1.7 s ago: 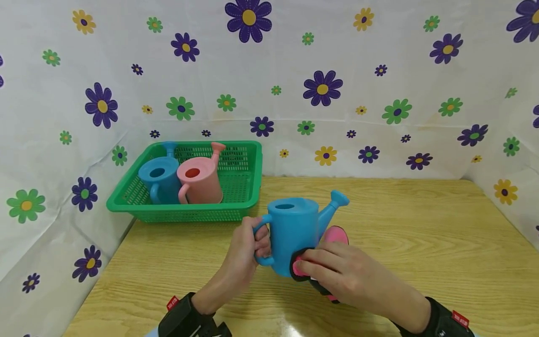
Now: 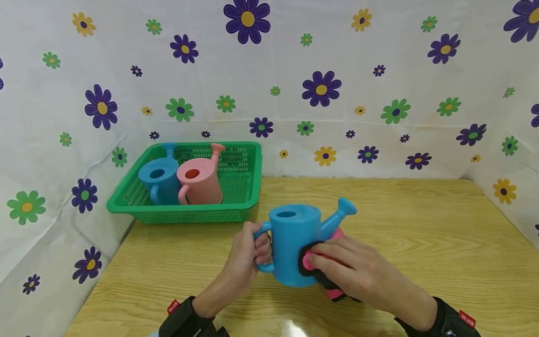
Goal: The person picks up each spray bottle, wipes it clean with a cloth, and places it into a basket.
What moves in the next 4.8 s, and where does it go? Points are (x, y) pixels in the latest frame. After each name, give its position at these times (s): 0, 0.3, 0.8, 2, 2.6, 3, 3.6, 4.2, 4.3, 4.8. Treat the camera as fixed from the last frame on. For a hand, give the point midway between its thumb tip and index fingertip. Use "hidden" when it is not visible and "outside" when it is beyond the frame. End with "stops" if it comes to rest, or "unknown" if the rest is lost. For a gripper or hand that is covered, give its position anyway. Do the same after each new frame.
blue watering can: (295, 245) (296, 249) (298, 254) (297, 250) (283, 234) (278, 228) (287, 240) (299, 256) (300, 257) (297, 252)
pink and black cloth: (328, 268) (328, 269) (335, 268) (338, 270) (332, 269) (333, 269) (336, 269) stops
left hand: (252, 232) (253, 235) (256, 238) (250, 235) (237, 224) (231, 221) (239, 228) (253, 238) stops
right hand: (302, 260) (303, 254) (312, 244) (316, 246) (308, 259) (310, 257) (314, 251) (320, 237) (321, 234) (315, 244)

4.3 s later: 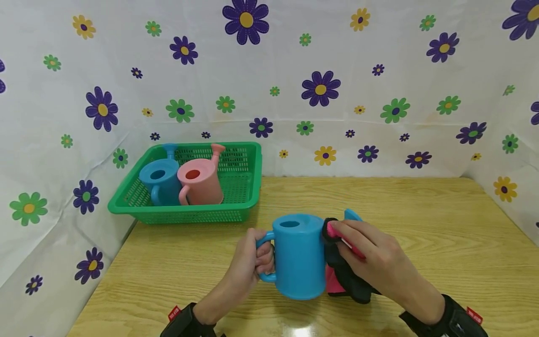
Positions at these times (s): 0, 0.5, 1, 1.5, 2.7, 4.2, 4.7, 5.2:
blue watering can: (300, 256) (297, 251) (293, 249) (297, 251) (298, 252) (292, 233) stops
pink and black cloth: (343, 268) (340, 270) (339, 270) (348, 263) (357, 250) (348, 262) (346, 259) (337, 262)
right hand: (321, 233) (315, 243) (314, 243) (321, 233) (336, 220) (324, 230) (325, 231) (313, 243)

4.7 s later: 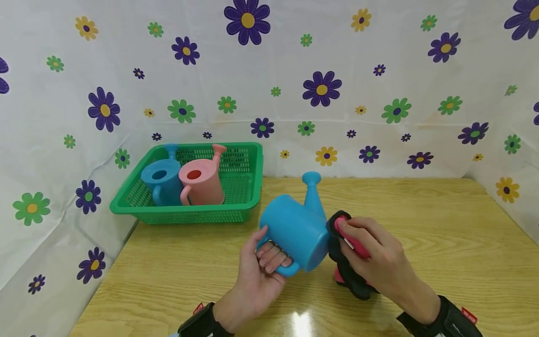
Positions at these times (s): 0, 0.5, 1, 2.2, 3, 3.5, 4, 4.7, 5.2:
blue watering can: (294, 232) (291, 232) (289, 224) (290, 230) (289, 228) (289, 230) (286, 222) (288, 223) (288, 226)
pink and black cloth: (347, 259) (338, 262) (328, 264) (337, 263) (340, 263) (337, 268) (325, 267) (324, 271) (326, 275)
left hand: (255, 237) (253, 237) (247, 233) (249, 238) (247, 237) stops
right hand: (327, 231) (315, 243) (295, 276) (318, 237) (324, 234) (317, 246) (298, 271) (294, 276) (303, 260)

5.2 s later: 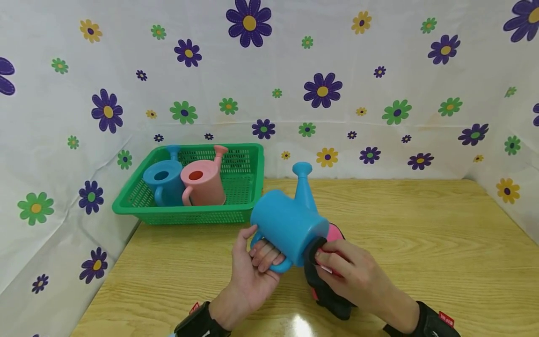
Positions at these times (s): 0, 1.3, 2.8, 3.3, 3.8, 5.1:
blue watering can: (289, 227) (289, 223) (289, 221) (288, 221) (289, 224) (316, 259)
pink and black cloth: (327, 275) (342, 262) (327, 274) (329, 279) (343, 272) (332, 227)
left hand: (247, 235) (247, 232) (245, 231) (245, 231) (246, 233) (286, 263)
right hand: (304, 260) (328, 229) (295, 278) (301, 270) (319, 249) (317, 228)

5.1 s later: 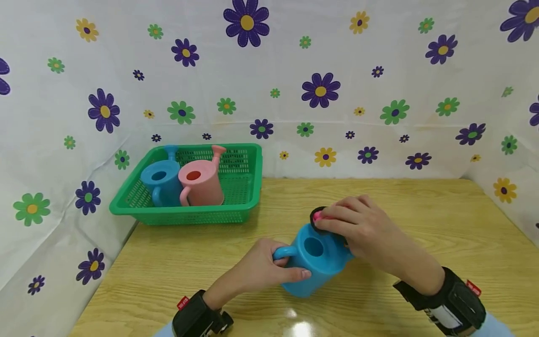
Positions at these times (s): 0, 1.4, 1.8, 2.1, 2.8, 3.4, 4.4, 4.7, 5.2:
blue watering can: (313, 259) (295, 251) (295, 252) (301, 259) (311, 268) (315, 269) (312, 266) (308, 261) (296, 245)
pink and black cloth: (330, 227) (334, 231) (334, 233) (324, 239) (328, 239) (345, 248) (349, 254) (349, 247) (340, 251)
left hand: (284, 263) (273, 257) (273, 257) (276, 265) (279, 273) (279, 278) (279, 273) (276, 267) (269, 255)
right hand: (315, 228) (306, 271) (307, 270) (306, 259) (312, 243) (317, 231) (320, 243) (319, 251) (312, 265)

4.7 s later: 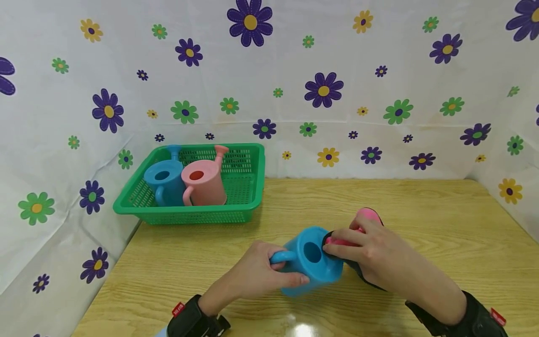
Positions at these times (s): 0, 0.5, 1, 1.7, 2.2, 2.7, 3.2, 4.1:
blue watering can: (311, 261) (300, 245) (299, 244) (309, 261) (314, 268) (316, 272) (315, 271) (302, 248)
pink and black cloth: (353, 247) (344, 252) (345, 250) (349, 260) (358, 267) (362, 269) (362, 268) (359, 275)
left hand: (279, 267) (272, 255) (270, 255) (274, 273) (279, 281) (280, 284) (279, 283) (273, 262)
right hand: (323, 251) (316, 265) (319, 261) (320, 254) (322, 245) (327, 240) (327, 241) (326, 255)

